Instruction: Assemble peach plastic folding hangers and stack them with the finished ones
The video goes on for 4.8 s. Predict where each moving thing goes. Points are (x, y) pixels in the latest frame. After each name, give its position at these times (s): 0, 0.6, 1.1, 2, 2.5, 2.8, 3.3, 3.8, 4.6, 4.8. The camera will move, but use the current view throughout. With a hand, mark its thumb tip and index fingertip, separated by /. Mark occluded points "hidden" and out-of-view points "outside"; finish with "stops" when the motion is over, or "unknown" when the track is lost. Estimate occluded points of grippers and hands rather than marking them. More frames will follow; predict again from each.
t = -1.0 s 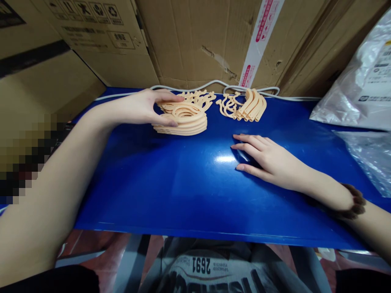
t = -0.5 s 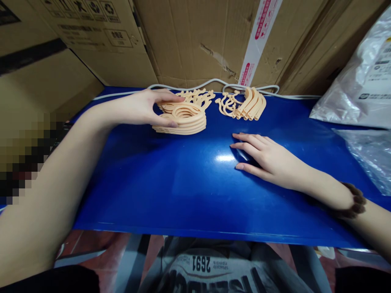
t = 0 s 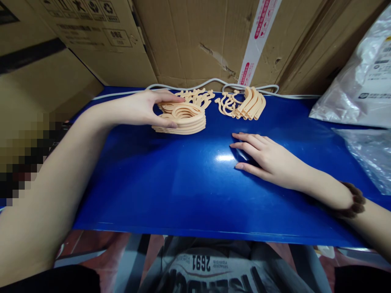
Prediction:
stack of peach plastic hanger parts: (182, 118) (183, 118) (183, 118) (183, 118) (183, 118) (184, 118) (195, 117) (202, 120) (196, 120) (195, 121)
left hand: (180, 126)/(183, 101) (180, 128)/(185, 99) (181, 128)/(185, 100) (184, 130)/(185, 99) (184, 130)/(186, 100) (186, 131)/(187, 100) (199, 131)/(197, 102) (206, 137)/(204, 106) (200, 139)/(198, 106) (200, 140)/(199, 106)

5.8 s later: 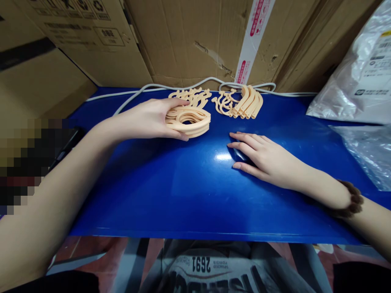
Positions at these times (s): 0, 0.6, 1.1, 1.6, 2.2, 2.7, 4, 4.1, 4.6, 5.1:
left hand: (191, 139)/(192, 104) (191, 138)/(193, 99) (189, 137)/(191, 92) (188, 138)/(192, 91) (176, 142)/(181, 97) (178, 138)/(182, 101) (178, 138)/(183, 102) (178, 134)/(183, 99) (178, 130)/(188, 97) (175, 132)/(183, 102)

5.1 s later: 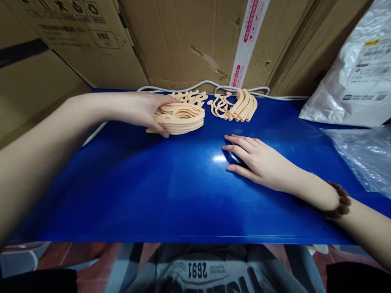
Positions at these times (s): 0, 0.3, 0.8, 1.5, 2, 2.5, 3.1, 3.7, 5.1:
left hand: (171, 134)/(179, 104) (169, 134)/(176, 104) (168, 134)/(170, 102) (169, 135)/(173, 109) (176, 140)/(183, 108) (175, 139)/(184, 107) (171, 140)/(178, 112) stops
right hand: (228, 168)/(223, 150) (228, 168)/(223, 150) (228, 168)/(223, 150) (228, 167)/(223, 149) (201, 146)/(202, 105) (192, 143)/(192, 101) (193, 141)/(192, 103) (194, 137)/(194, 104) (198, 133)/(193, 112)

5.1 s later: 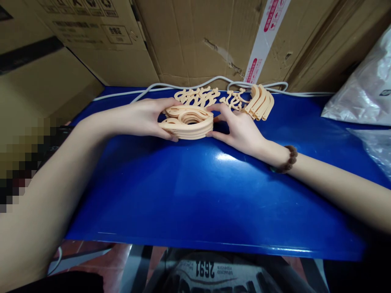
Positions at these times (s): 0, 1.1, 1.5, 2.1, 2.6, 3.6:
left hand: (181, 140)/(187, 111) (177, 136)/(184, 103) (178, 136)/(186, 97) (240, 167)/(241, 143) (201, 92)/(209, 92) (170, 107)/(167, 101)
right hand: (211, 133)/(206, 111) (214, 126)/(208, 111) (224, 111)/(222, 95) (253, 140)/(248, 139) stops

